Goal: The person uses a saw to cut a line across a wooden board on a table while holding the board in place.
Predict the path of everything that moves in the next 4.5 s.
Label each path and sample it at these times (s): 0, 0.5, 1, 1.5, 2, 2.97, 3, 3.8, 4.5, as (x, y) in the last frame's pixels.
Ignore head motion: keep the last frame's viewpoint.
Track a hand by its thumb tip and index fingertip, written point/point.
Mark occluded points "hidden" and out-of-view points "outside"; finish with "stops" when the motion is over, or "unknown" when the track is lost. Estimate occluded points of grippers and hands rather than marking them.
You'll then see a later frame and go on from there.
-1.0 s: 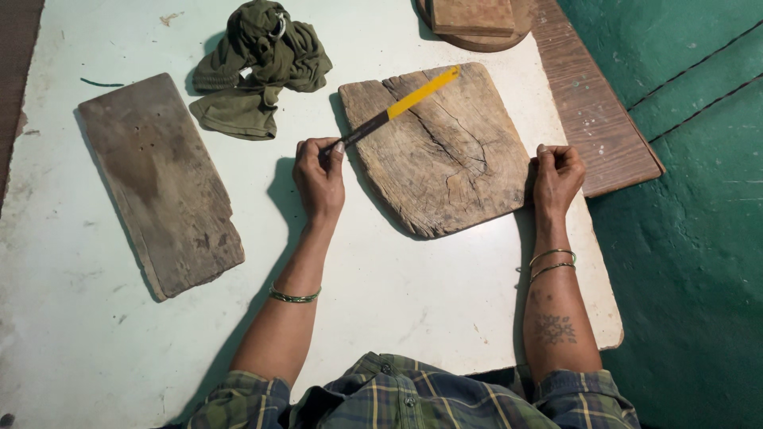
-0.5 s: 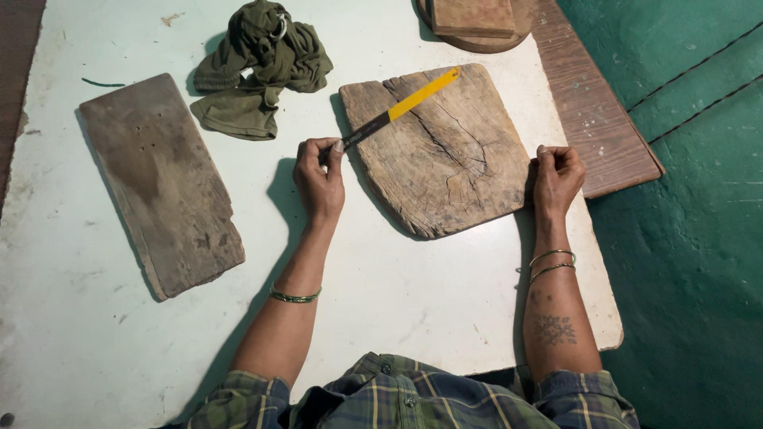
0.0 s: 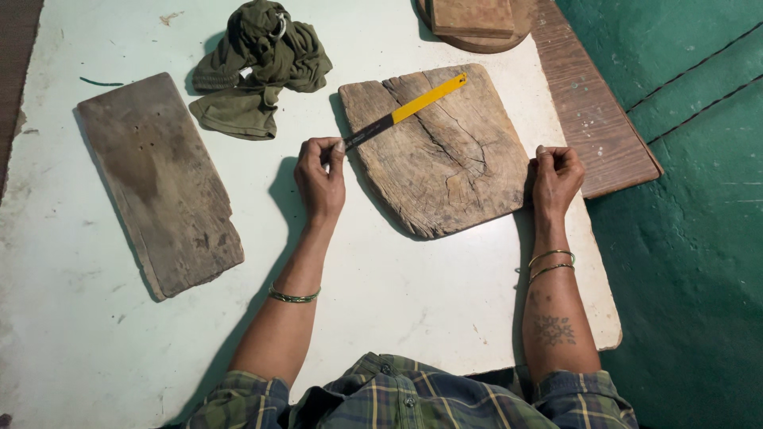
yellow and black hacksaw blade: (397, 114) (388, 108) (392, 112) (402, 117) (393, 111) (407, 120) (416, 124) (404, 140) (415, 132)
left hand: (346, 143)/(342, 147) (342, 143)/(337, 143) (340, 143)/(338, 144) (347, 145)/(346, 145) (346, 145)/(341, 146) (344, 145)/(346, 145) (349, 146)/(351, 147) (344, 145)/(342, 145) (373, 164)/(361, 149)

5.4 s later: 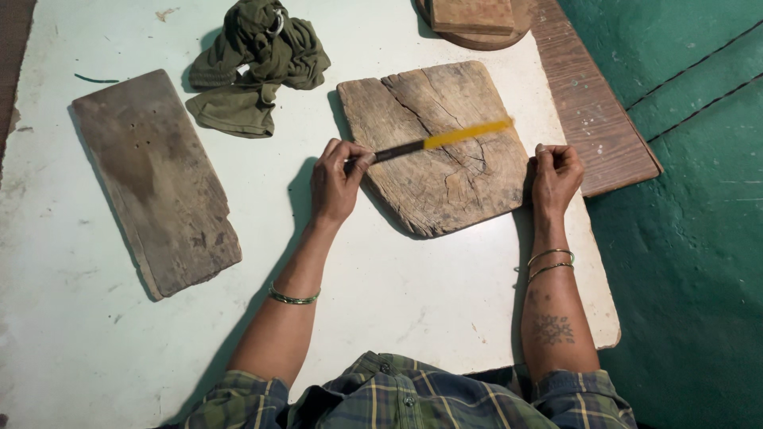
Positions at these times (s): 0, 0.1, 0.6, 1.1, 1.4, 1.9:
yellow and black hacksaw blade: (428, 143) (403, 119) (404, 119) (405, 118) (438, 143) (439, 144)

